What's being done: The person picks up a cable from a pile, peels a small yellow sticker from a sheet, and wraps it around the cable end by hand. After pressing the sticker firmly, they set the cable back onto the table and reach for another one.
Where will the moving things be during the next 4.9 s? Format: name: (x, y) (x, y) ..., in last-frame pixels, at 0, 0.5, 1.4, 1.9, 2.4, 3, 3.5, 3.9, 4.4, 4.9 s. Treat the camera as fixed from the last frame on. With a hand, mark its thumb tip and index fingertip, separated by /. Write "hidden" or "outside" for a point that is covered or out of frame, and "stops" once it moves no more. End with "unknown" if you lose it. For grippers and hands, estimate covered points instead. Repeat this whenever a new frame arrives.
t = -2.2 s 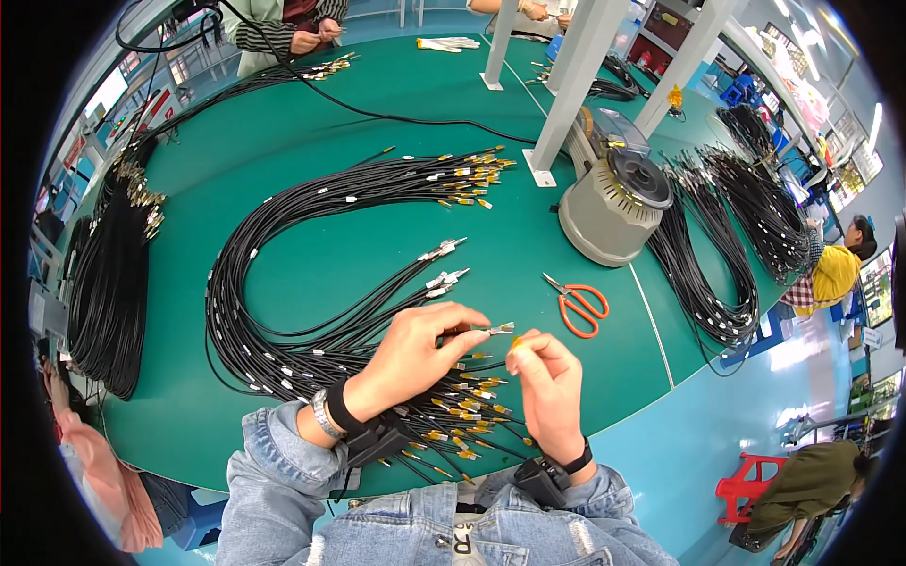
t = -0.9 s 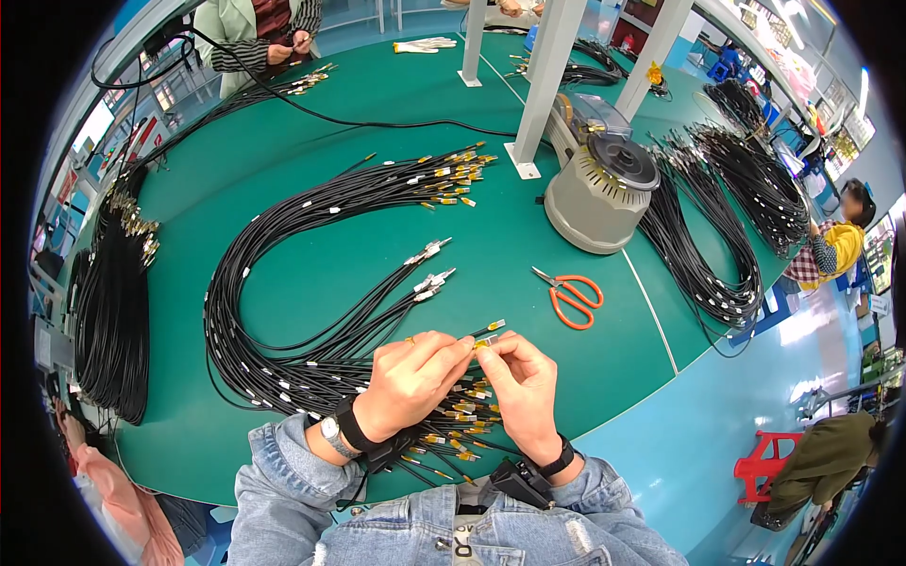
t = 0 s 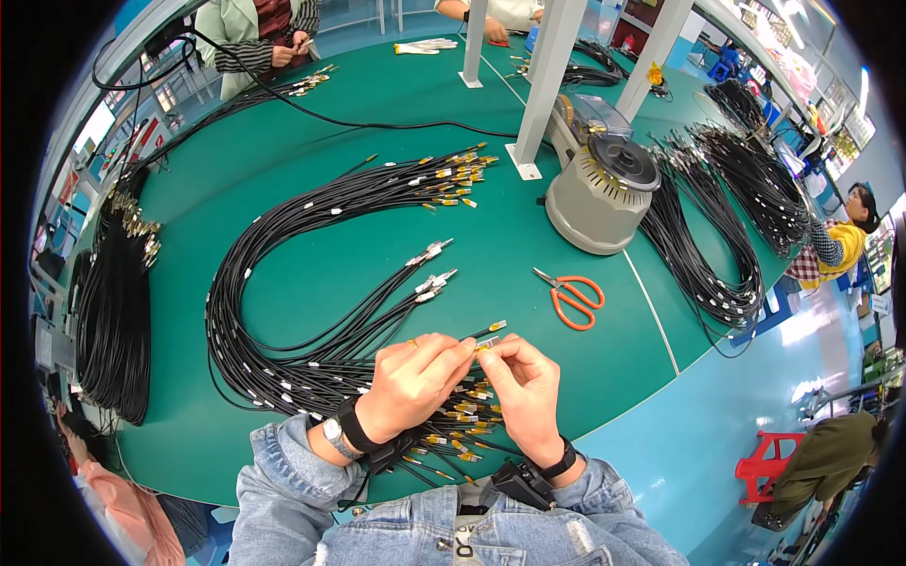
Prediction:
left hand: (463, 356)/(467, 348) (464, 355)/(466, 350) (464, 356)/(473, 337) (467, 361)/(469, 351) (467, 352)/(465, 345) (461, 351)/(459, 349) (464, 348)/(460, 350) (464, 352)/(461, 359) (461, 353)/(464, 376) (472, 359)/(470, 365)

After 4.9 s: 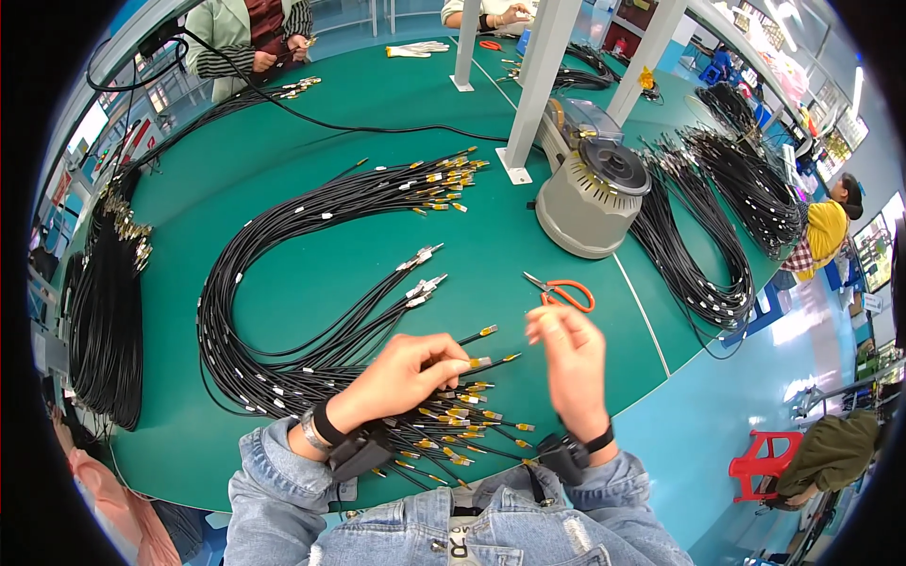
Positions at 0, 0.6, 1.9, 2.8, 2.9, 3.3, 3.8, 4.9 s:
black cable with metal connector: (481, 365) (502, 359) stops
small yellow sticker: (476, 364) (510, 357) stops
small yellow sticker: hidden (612, 195) (421, 352) (421, 353) (421, 353) (421, 353) (415, 353) (415, 342)
left hand: (464, 364)/(462, 369) (403, 318)/(400, 307) (407, 362)/(395, 366) (401, 365)/(415, 352) (401, 365)/(416, 349) (404, 361)/(410, 344) (410, 363)/(412, 351) (406, 353)/(403, 343)
right hand: (540, 319)/(528, 318) (623, 190)/(615, 201) (425, 360)/(426, 363) stops

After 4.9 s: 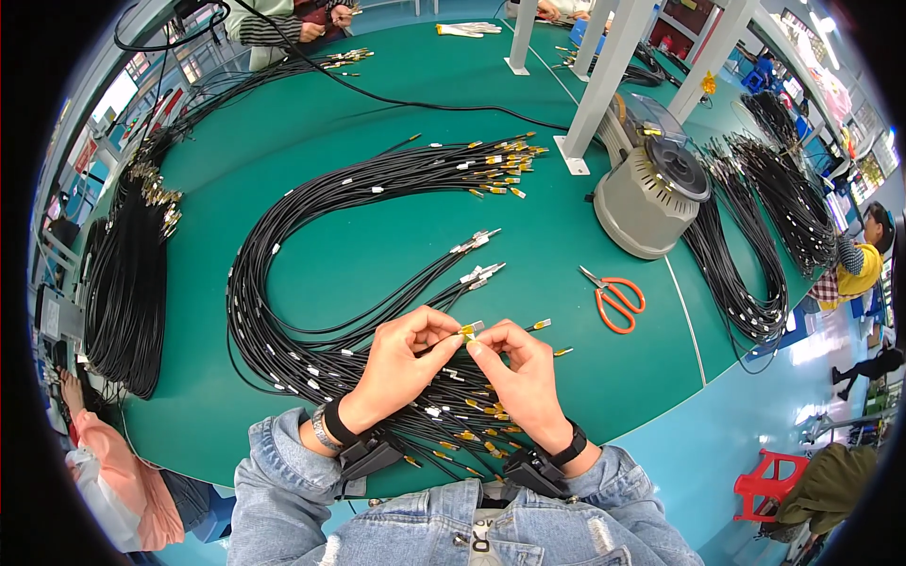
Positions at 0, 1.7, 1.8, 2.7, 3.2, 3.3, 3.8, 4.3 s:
black cable with metal connector: (462, 333) (466, 340) (466, 340) (453, 355) (464, 338) (464, 338) (470, 336) (462, 329)
small yellow sticker: (467, 330) (469, 340) (469, 339) (458, 352) (466, 344) (467, 343) (475, 335) (467, 328)
left hand: (457, 340)/(455, 330) (456, 343)/(457, 352) (455, 342)/(457, 352) (449, 351)/(443, 381) (461, 342)/(455, 344) (459, 341)/(455, 340) (462, 341)/(460, 349) (458, 335)/(459, 350)

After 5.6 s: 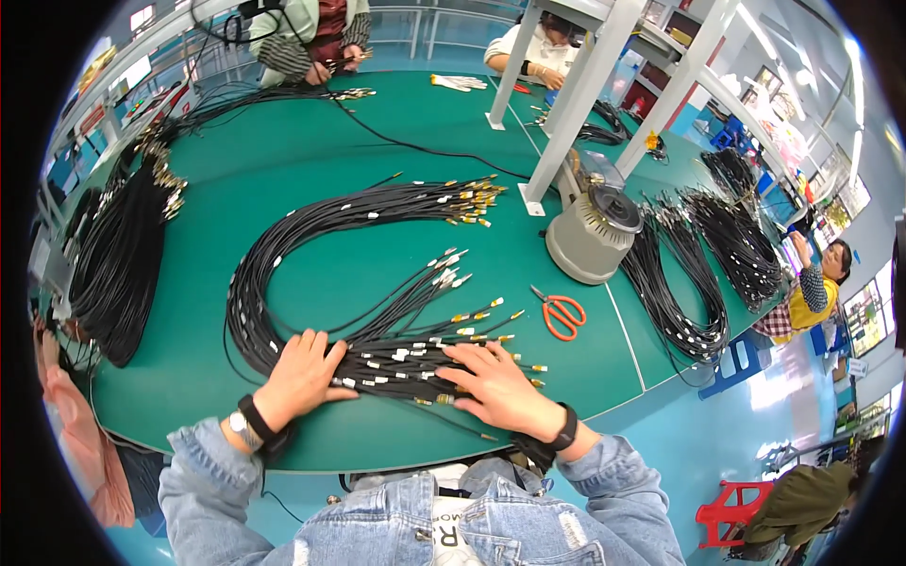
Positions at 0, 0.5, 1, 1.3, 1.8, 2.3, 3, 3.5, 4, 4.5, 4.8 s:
black cable with metal connector: hidden hidden hidden hidden (463, 279) (473, 286) (481, 311) (477, 315) (495, 318) (494, 324) (496, 328)
small yellow sticker: hidden hidden hidden hidden (603, 226) (547, 261) (502, 323) (529, 299) (524, 306) (498, 331) (495, 331)
left hand: (351, 397)/(339, 348) (410, 328)/(409, 312) (418, 325)/(409, 311) (416, 311)/(411, 296) (445, 294)/(441, 283) (461, 295)/(457, 288) (468, 317)/(468, 310) (453, 325)/(454, 316) (486, 329)/(485, 315) (478, 334)/(482, 325) (478, 336)/(485, 329)
right hand: (460, 400)/(445, 371) (617, 229)/(607, 232) (616, 226)/(609, 231) (615, 237)/(605, 242) (613, 224)/(607, 230) (550, 266)/(549, 273) (498, 328)/(496, 329) (508, 311)/(525, 302) (514, 317)/(526, 308) (499, 335)/(499, 341) (498, 336)/(497, 341)

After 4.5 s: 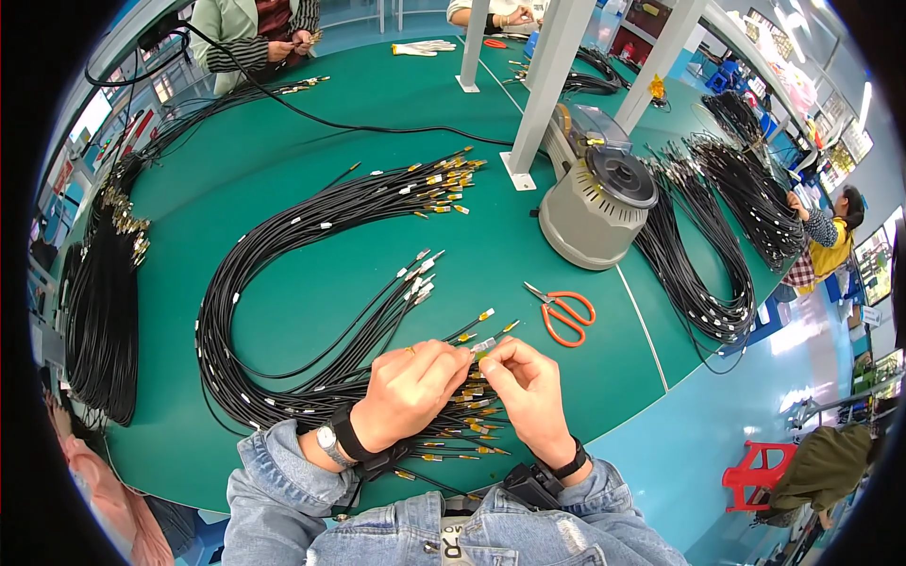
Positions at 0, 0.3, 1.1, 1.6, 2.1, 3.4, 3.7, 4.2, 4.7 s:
left hand: (458, 363)/(459, 358) (458, 366)/(464, 363) (460, 371)/(465, 363) (462, 373)/(467, 366) (462, 378)/(476, 365) (470, 370)/(473, 361) (472, 375)/(478, 363) (466, 368)/(467, 363) (465, 368)/(463, 363)

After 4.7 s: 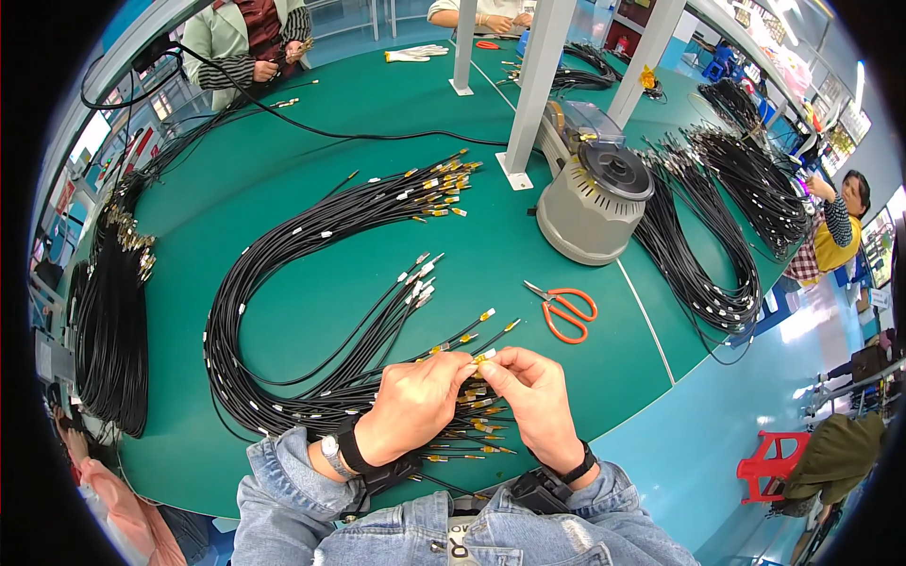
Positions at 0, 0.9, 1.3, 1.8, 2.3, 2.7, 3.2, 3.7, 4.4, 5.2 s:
black cable with metal connector: (476, 362) (476, 362) (483, 365) (482, 363) (459, 341) hidden hidden hidden hidden hidden
black cable with metal connector: hidden hidden hidden hidden hidden hidden (412, 294) (447, 324) (461, 349) (463, 354)
small yellow sticker: (480, 361) (480, 360) (485, 364) (489, 361) (465, 338) hidden hidden hidden hidden hidden
small yellow sticker: hidden hidden hidden hidden (587, 185) (628, 153) (637, 157) (483, 338) (469, 352) (469, 352)
left hand: (466, 368)/(463, 363) (469, 355)/(475, 386) (477, 363)/(481, 387) (481, 374)/(477, 360) (459, 348)/(456, 337) (424, 317)/(419, 305) (407, 323)/(404, 311) (443, 335)/(438, 326) (455, 359)/(448, 345) (455, 363)/(449, 352)
right hand: (484, 368)/(480, 370) (494, 354)/(485, 352) (489, 362)/(480, 359) (572, 275)/(563, 265) (594, 183)/(586, 186) (634, 158)/(619, 155) (638, 170)/(637, 154) (482, 353)/(479, 348) (470, 359)/(472, 363) (473, 362)/(473, 366)

